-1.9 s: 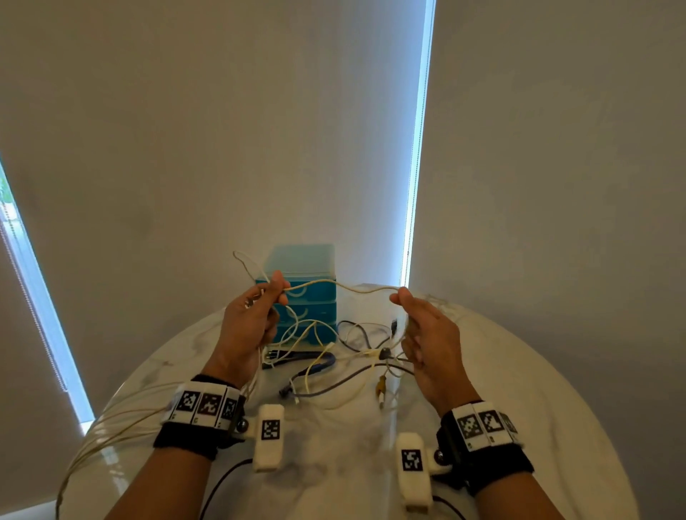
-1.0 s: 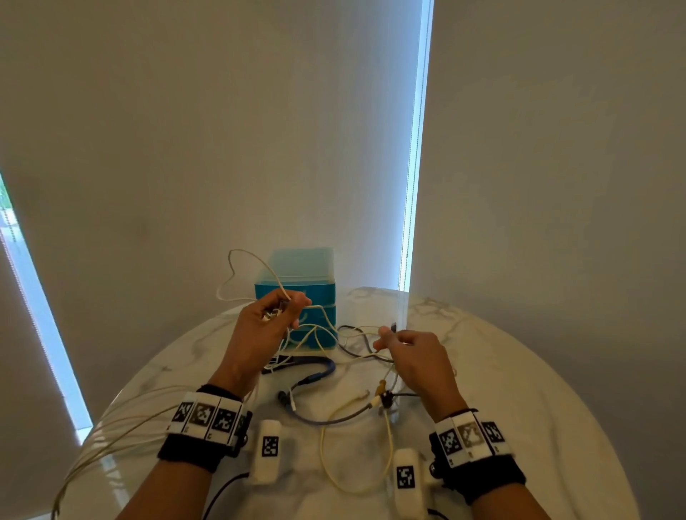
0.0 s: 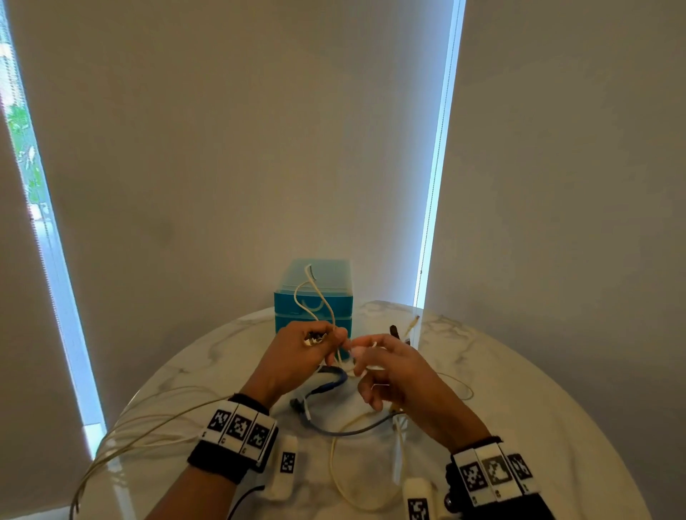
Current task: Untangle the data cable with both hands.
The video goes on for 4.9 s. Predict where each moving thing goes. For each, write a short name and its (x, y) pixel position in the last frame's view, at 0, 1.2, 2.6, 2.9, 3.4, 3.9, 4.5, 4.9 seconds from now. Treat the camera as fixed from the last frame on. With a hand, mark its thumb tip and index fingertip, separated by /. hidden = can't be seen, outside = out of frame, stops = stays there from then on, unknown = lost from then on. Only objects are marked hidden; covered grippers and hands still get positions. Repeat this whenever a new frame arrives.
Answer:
bundle of white cables: (313, 340) (236, 314) (288, 336) (293, 338) (313, 348) (294, 334) (272, 327) (244, 318)
thin white cable: (327, 306) (150, 396) hidden hidden hidden hidden hidden hidden
dark blue multi-head cable: (343, 432) (343, 432) (335, 435) (381, 306) (372, 300) (404, 286) (310, 269) (270, 277)
cream cable with yellow plug: (337, 477) (337, 477) (337, 477) (337, 477) (337, 477) (337, 477) (394, 409) (391, 353)
left hand: (343, 328)/(346, 347) (256, 277)/(258, 317) (323, 326)/(313, 334) (331, 324)/(324, 341) (355, 346)/(348, 326) (322, 325)/(317, 306) (275, 285)/(291, 301) (224, 288)/(248, 294)
right hand: (351, 351)/(350, 348) (343, 263)/(331, 268) (359, 451)/(354, 444) (409, 317)/(412, 302) (416, 312)/(395, 302) (462, 298)/(432, 288) (402, 340)/(402, 325) (447, 348)/(450, 342)

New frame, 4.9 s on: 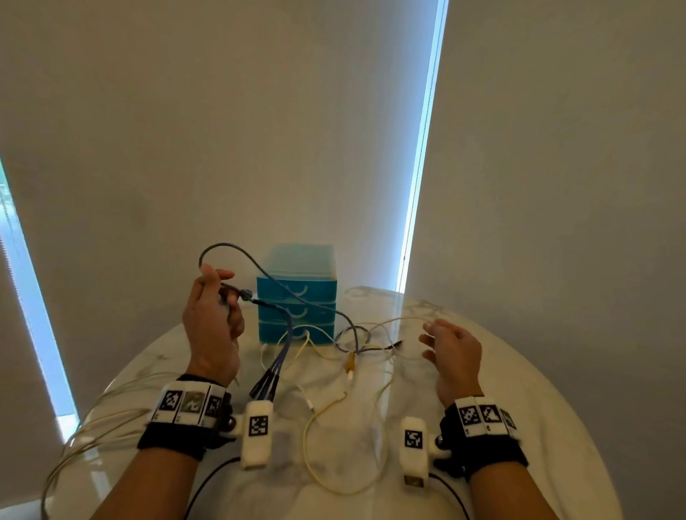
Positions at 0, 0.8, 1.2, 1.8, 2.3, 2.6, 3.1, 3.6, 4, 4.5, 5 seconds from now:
bundle of white cables: (225, 301) (218, 305) (219, 303) (266, 322) (295, 330) (294, 331) (286, 319) (263, 320) (256, 319) (251, 317) (297, 333)
dark blue multi-head cable: (252, 261) (244, 275) (269, 301) (341, 345) (367, 369) (368, 355) (361, 346) (340, 343) (369, 293) (345, 328) (335, 326)
cream cable with yellow plug: (375, 332) (331, 360) stops
left hand: (204, 270)/(230, 277) (195, 276)/(223, 282) (198, 276)/(227, 281) (281, 299)/(299, 302) (333, 332)/(326, 339) (332, 329)/(330, 321) (316, 305)/(319, 318) (275, 278)/(296, 272) (267, 275)/(284, 272) (273, 278)/(284, 275) (337, 337)/(328, 325)
right hand: (429, 329)/(432, 324) (393, 359)/(396, 359) (437, 262)/(434, 273) (435, 291)/(419, 297) (344, 326)/(340, 322) (375, 305)/(357, 300) (390, 296)/(376, 289) (343, 364)/(344, 353) (411, 306)/(412, 309) (368, 323)/(369, 302) (349, 330)/(350, 307)

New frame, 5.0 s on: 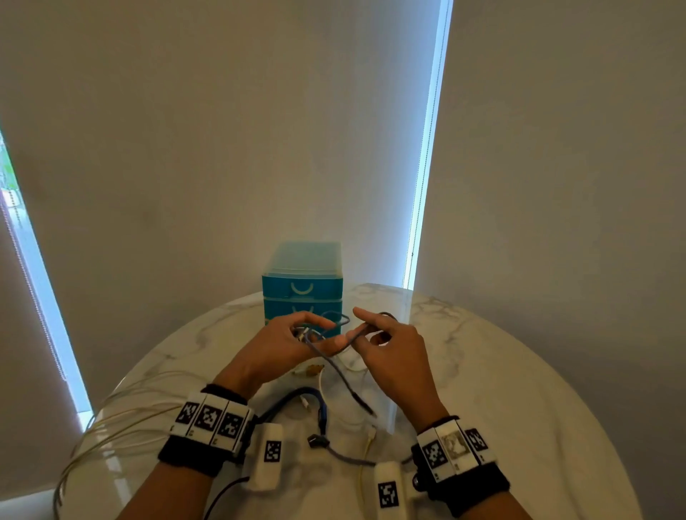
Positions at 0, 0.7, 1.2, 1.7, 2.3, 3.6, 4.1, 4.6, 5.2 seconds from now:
bundle of white cables: (302, 333) (251, 302) (311, 323) (255, 305) (261, 316) (265, 309) (259, 319) (281, 318) (277, 313)
dark blue multi-head cable: (341, 327) (359, 314) (358, 302) (328, 310) (327, 233) (325, 220) (190, 361) (325, 291) (363, 321)
left hand: (344, 338)/(334, 325) (273, 277)/(278, 273) (346, 312)/(347, 325) (240, 262)/(264, 271) (260, 271)/(283, 285) (263, 270)/(283, 312) (274, 284)/(281, 325) (303, 304)/(302, 326) (277, 268)/(310, 304)
right hand: (356, 331)/(357, 307) (403, 328)/(403, 324) (381, 311)/(379, 300) (369, 355)/(377, 368) (372, 260)/(380, 276) (352, 211)/(353, 196) (258, 364)/(295, 360) (374, 290)/(367, 281) (422, 309)/(422, 300)

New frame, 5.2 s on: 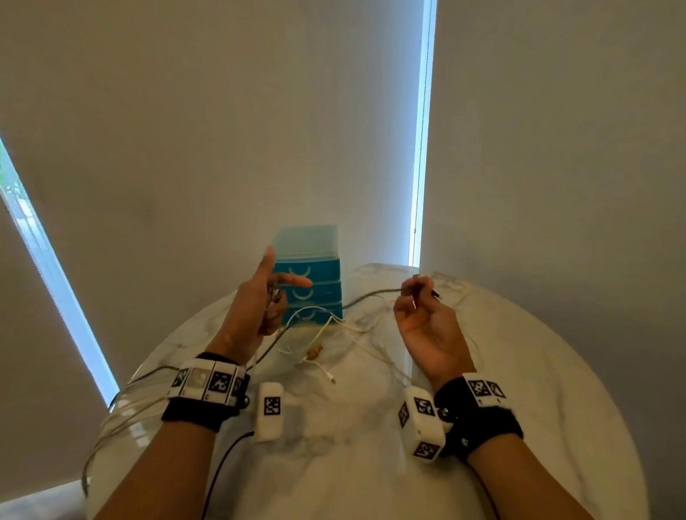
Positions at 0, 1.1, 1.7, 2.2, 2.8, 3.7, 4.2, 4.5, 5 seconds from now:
bundle of white cables: (272, 297) (319, 333) (324, 350) (332, 337) (256, 285) (363, 316) (374, 309) stops
dark blue multi-head cable: (359, 299) (323, 330) (370, 321) (408, 313) (391, 300) (406, 307) (384, 308) hidden hidden
left hand: (268, 252)/(305, 285) (373, 265)/(370, 300) (411, 311)/(392, 323) (334, 355)/(317, 374) (214, 244)/(190, 245) (373, 309)/(365, 312) (369, 301)/(364, 332) (373, 306)/(374, 329) (383, 307)/(382, 315)
right hand: (417, 283)/(416, 274) (312, 338)/(315, 323) (329, 323)/(319, 340) (388, 287)/(371, 315) (359, 274)/(358, 317) (377, 279)/(354, 282) (402, 282)/(370, 282) (385, 277)/(368, 282) (396, 281)/(368, 291)

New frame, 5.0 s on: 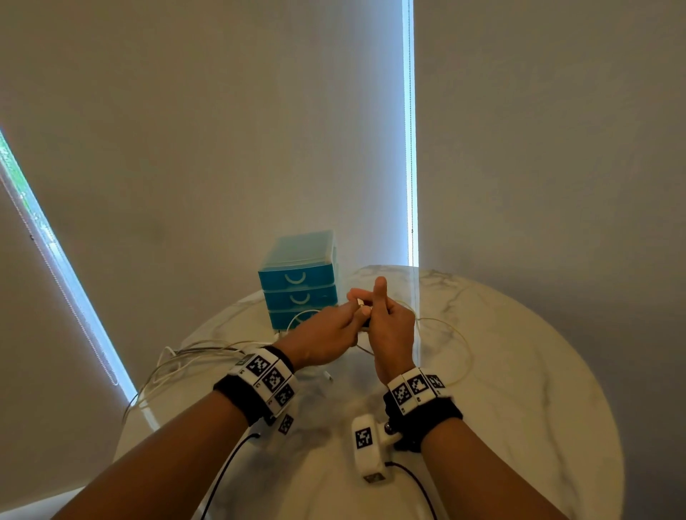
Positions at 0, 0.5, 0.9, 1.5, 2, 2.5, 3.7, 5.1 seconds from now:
bundle of white cables: (361, 310) (368, 303) (366, 319) (367, 309) (291, 270) (305, 300) (228, 297) (260, 292)
cream cable with yellow plug: (429, 319) (429, 319) (429, 319) (429, 319) (348, 329) (344, 277) (313, 333) (310, 322)
left hand: (369, 306)/(371, 314) (374, 300)/(377, 298) (368, 304)/(370, 321) (366, 303)/(375, 323) (273, 238)/(295, 280) (333, 283)/(330, 309) (237, 276)/(254, 293) (265, 274)/(294, 295)
right hand: (381, 281)/(357, 292) (394, 280)/(369, 284) (387, 285)/(358, 287) (387, 280)/(368, 274) (346, 301)/(347, 313) (366, 291)/(361, 280) (364, 322)/(361, 307) (318, 288)/(315, 282)

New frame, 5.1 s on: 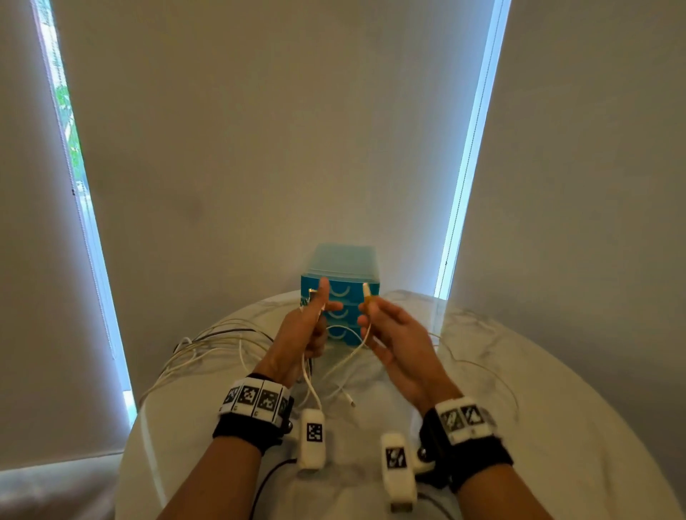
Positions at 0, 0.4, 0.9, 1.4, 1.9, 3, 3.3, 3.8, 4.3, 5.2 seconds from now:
bundle of white cables: (311, 300) (328, 307) (265, 308) (290, 294) (319, 299) (322, 308) (312, 306) (321, 306) (346, 328) (232, 282)
cream cable with yellow plug: (359, 343) (354, 365) (357, 308) (378, 344) (372, 310) (384, 298) (355, 340) (357, 338) (377, 356) (409, 306)
left hand: (323, 283)/(342, 310) (348, 297)/(344, 325) (249, 281)/(273, 300) (313, 280)/(316, 300) (345, 297)/(348, 310) (341, 294)/(353, 320) (337, 292)/(342, 313) (351, 304)/(348, 318) (372, 349)/(372, 348) (267, 261)/(268, 295)
right hand: (375, 309)/(369, 301) (350, 332)/(352, 332) (385, 333)/(380, 330) (401, 328)/(401, 321) (379, 340)/(384, 327) (399, 331)/(397, 315) (374, 358)/(366, 345) (370, 350)/(362, 337) (386, 325)/(372, 337) (512, 320)/(510, 303)

